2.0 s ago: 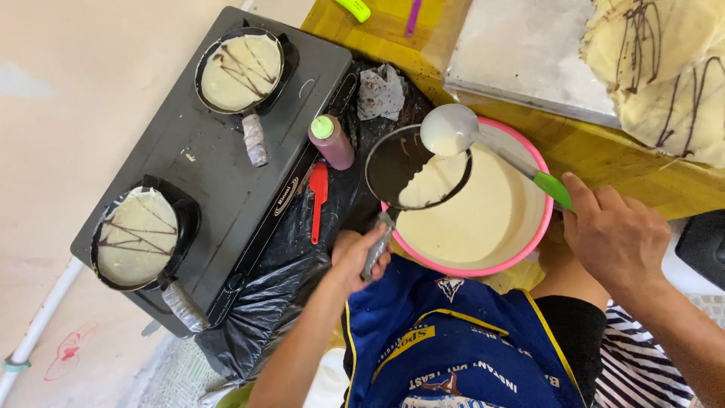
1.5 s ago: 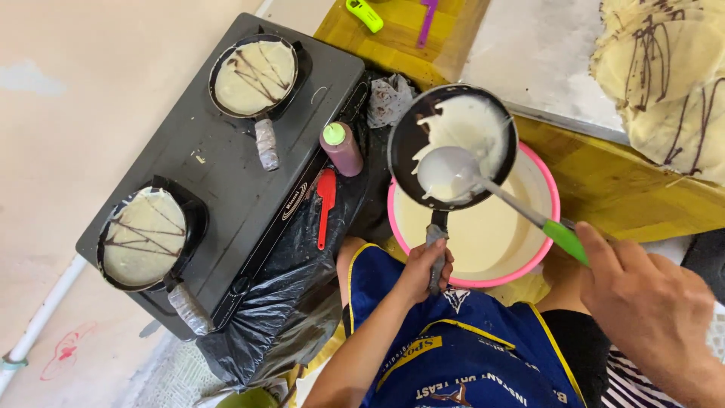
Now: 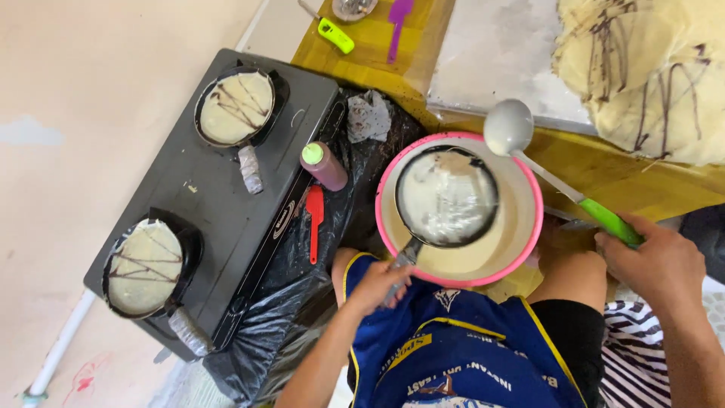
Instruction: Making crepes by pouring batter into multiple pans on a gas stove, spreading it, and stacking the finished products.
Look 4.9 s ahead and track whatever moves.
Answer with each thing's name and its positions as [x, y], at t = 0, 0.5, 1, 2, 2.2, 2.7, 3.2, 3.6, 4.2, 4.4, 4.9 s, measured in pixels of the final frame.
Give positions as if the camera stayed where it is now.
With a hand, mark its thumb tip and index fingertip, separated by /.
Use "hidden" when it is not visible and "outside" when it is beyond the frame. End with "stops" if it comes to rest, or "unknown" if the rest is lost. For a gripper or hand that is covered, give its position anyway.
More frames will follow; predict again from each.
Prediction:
small black frying pan with wrapped handle: [445, 197] [445, 201] [442, 202] [262, 97] [233, 107] stops
small black frying pan with wrapped handle: [236, 108] [236, 108] [236, 108] [249, 2] [405, 47] [703, 9] outside [306, 141] outside outside outside
metal ladle with green handle: [557, 184] [511, 258] [508, 265] [517, 269] stops
crepe with chocolate zigzag: [237, 107] [237, 107] [237, 107] outside [388, 42] [635, 27] [624, 47] [624, 47] [619, 61] [626, 61] [631, 58]
crepe with chocolate zigzag: [445, 197] hidden hidden [263, 97] [234, 106] [237, 111] stops
left hand: [413, 267]/[406, 282] [388, 270]/[368, 279] [394, 267]/[375, 276] [284, 164]/[294, 179] [259, 153]/[274, 166] [214, 181]/[220, 193] [310, 228]/[293, 220] [414, 259]/[384, 231] [489, 122]/[476, 112] [574, 57]/[562, 44] [602, 46]/[594, 28]
right hand: [600, 236]/[618, 218] [543, 274]/[541, 283] [527, 291]/[536, 275] [315, 87]/[302, 99] [474, 139]/[447, 150] [669, 156]/[689, 138] [695, 119]/outside [400, 219]/[390, 242] [628, 30]/[652, 15] [639, 31]/[648, 28] [664, 17]/[658, 7]

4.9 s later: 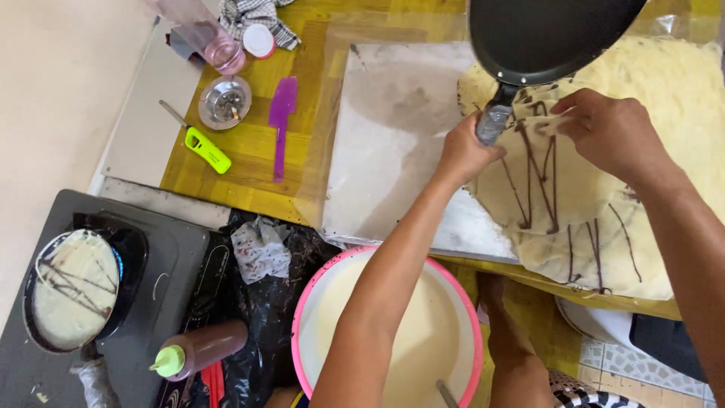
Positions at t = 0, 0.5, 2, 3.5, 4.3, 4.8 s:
small black frying pan with wrapped handle: [555, 25] [366, 140] outside [319, 388] [294, 373] [312, 336]
metal ladle with green handle: [447, 396] [447, 396] [447, 396] [475, 377] [391, 380] outside
chocolate sauce squeeze bottle with green cap: [202, 348] [202, 348] outside [196, 360] stops
crepe with chocolate zigzag: [535, 172] [520, 172] stops
left hand: [503, 152]/[492, 127] [361, 335]/[356, 317] outside outside outside outside
right hand: [562, 129]/[555, 113] [377, 315]/[383, 304] outside outside outside outside

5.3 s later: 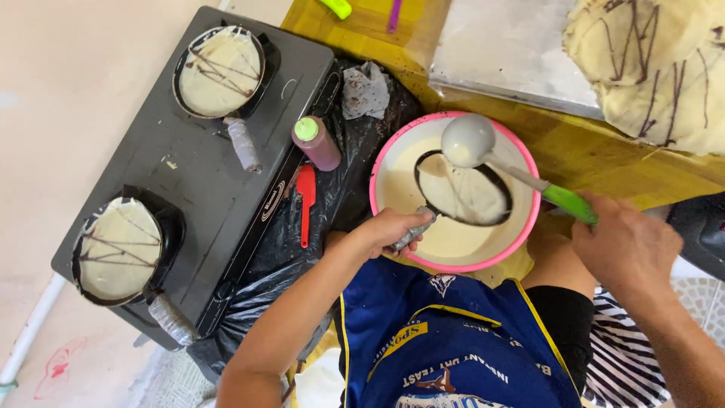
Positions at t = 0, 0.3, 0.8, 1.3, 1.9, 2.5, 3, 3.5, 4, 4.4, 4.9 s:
small black frying pan with wrapped handle: [462, 189] [477, 178] [500, 168] [444, 168] [463, 185] [473, 209] [195, 194] [128, 252] [123, 256] stops
small black frying pan with wrapped handle: [118, 252] [118, 252] [118, 252] [118, 252] [118, 252] [118, 252] [7, 250] [378, 171] [683, 20] outside [261, 153]
metal ladle with green handle: [521, 176] [530, 172] [587, 166] [541, 218] [502, 252] [514, 266] stops
crepe with chocolate zigzag: [119, 250] [119, 250] [119, 250] [119, 250] [119, 250] [119, 250] [3, 252] [368, 177] [630, 50] stops
left hand: [432, 213]/[421, 239] [435, 238]/[420, 259] [443, 248]/[434, 261] [399, 242]/[377, 242] [401, 247]/[384, 250] [399, 263]/[395, 246] [225, 293]/[242, 291] [150, 311]/[180, 298] [285, 301]/[301, 312] [323, 275]/[330, 285] [395, 271]/[355, 237]
right hand: [584, 225]/[582, 194] [590, 228]/[589, 200] [651, 239]/[662, 204] [587, 258]/[591, 245] [528, 274]/[524, 270] [234, 314]/[250, 300] [94, 322]/[98, 323] [467, 263]/[435, 248] [701, 147]/outside [724, 118]/outside [380, 243]/[351, 262]

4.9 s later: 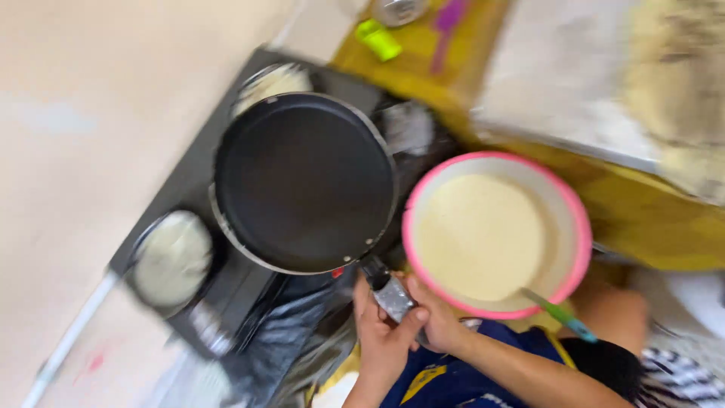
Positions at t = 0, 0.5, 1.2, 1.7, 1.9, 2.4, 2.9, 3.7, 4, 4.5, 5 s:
small black frying pan with wrapped handle: [304, 184] [255, 256] [445, 263] [415, 231] [291, 218] [348, 232] [442, 236] [469, 208] [453, 205] [480, 171] [532, 251]
metal ladle with green handle: [553, 311] [553, 311] [553, 311] [553, 311] [553, 311] [558, 284] [563, 257] [546, 228] [548, 198] [546, 237] [570, 245]
chocolate sauce squeeze bottle with green cap: [356, 174] [357, 172] [508, 260] [539, 265] [410, 185] [357, 177] stops
left hand: [425, 309]/[386, 271] [295, 355]/[303, 359] [424, 338]/[418, 353] [397, 324]/[397, 334] [325, 339]/[325, 342] [363, 347]/[361, 357] [412, 303]/[392, 324] [428, 256]/[428, 277] [407, 267]/[417, 281] [456, 275]/[465, 288] [483, 292]/[469, 314]
right hand: [410, 279]/[380, 294] [343, 197]/[370, 153] [477, 267]/[500, 236] [496, 272]/[512, 234] [402, 204]/[410, 157] [459, 245]/[468, 228] [609, 274]/[607, 284] [623, 277]/[612, 252] [617, 253]/[616, 226] [652, 302]/[632, 274] [633, 298]/[641, 270]

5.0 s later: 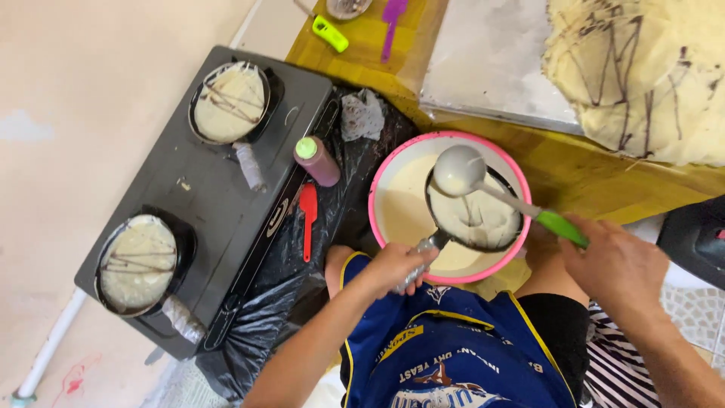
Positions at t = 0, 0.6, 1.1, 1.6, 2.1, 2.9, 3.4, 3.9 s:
small black frying pan with wrapped handle: [230, 103] [230, 103] [230, 103] [230, 103] [230, 103] [218, 24] [490, 117] [635, 66]
small black frying pan with wrapped handle: [475, 206] [505, 190] [434, 183] [444, 186] [426, 201] [249, 101] [233, 104] [231, 107]
metal ladle with green handle: [512, 202] [555, 163] [558, 202] [503, 259] [479, 250] [514, 270] stops
crepe with chocolate zigzag: [230, 103] [230, 103] [230, 103] [230, 103] [230, 103] [215, 26] [488, 117] hidden
left hand: [436, 250]/[426, 272] [451, 278]/[449, 288] [403, 258]/[393, 264] [382, 258]/[364, 267] [410, 272]/[404, 283] [258, 168]/[267, 179] [230, 158]/[244, 162] [302, 232]/[265, 230]
right hand: [562, 238]/[569, 214] [623, 219]/[613, 196] [602, 241]/[621, 223] [530, 275]/[528, 280] [478, 262]/[474, 255] [259, 79]/[248, 95] [547, 208]/[517, 197] [683, 154]/[696, 118]

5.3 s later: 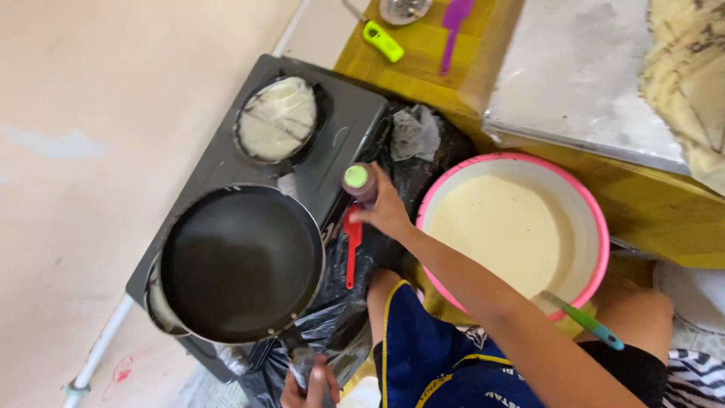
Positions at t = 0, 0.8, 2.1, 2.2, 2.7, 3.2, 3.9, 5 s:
small black frying pan with wrapped handle: [240, 264] [524, 282] [337, 259] [399, 254] [455, 253] [472, 240] [454, 229] [528, 268]
metal ladle with green handle: [575, 315] [575, 315] hidden hidden [586, 267] [587, 280] [548, 229] [578, 249]
chocolate sauce squeeze bottle with green cap: [361, 185] [609, 289] [358, 188] stops
left hand: [319, 361]/[327, 362] [490, 362]/[478, 371] [368, 373]/[365, 384] [396, 360]/[387, 373] [428, 322]/[418, 339] [437, 292]/[426, 313] [428, 296]/[436, 319] [485, 327]/[467, 343]
right hand: [349, 220]/[374, 164] [561, 290]/[606, 268] [449, 244]/[456, 226] [548, 290]/[553, 276] [631, 291]/[631, 306] [659, 329]/[668, 297] [618, 282]/[616, 256] [647, 314]/[652, 283]

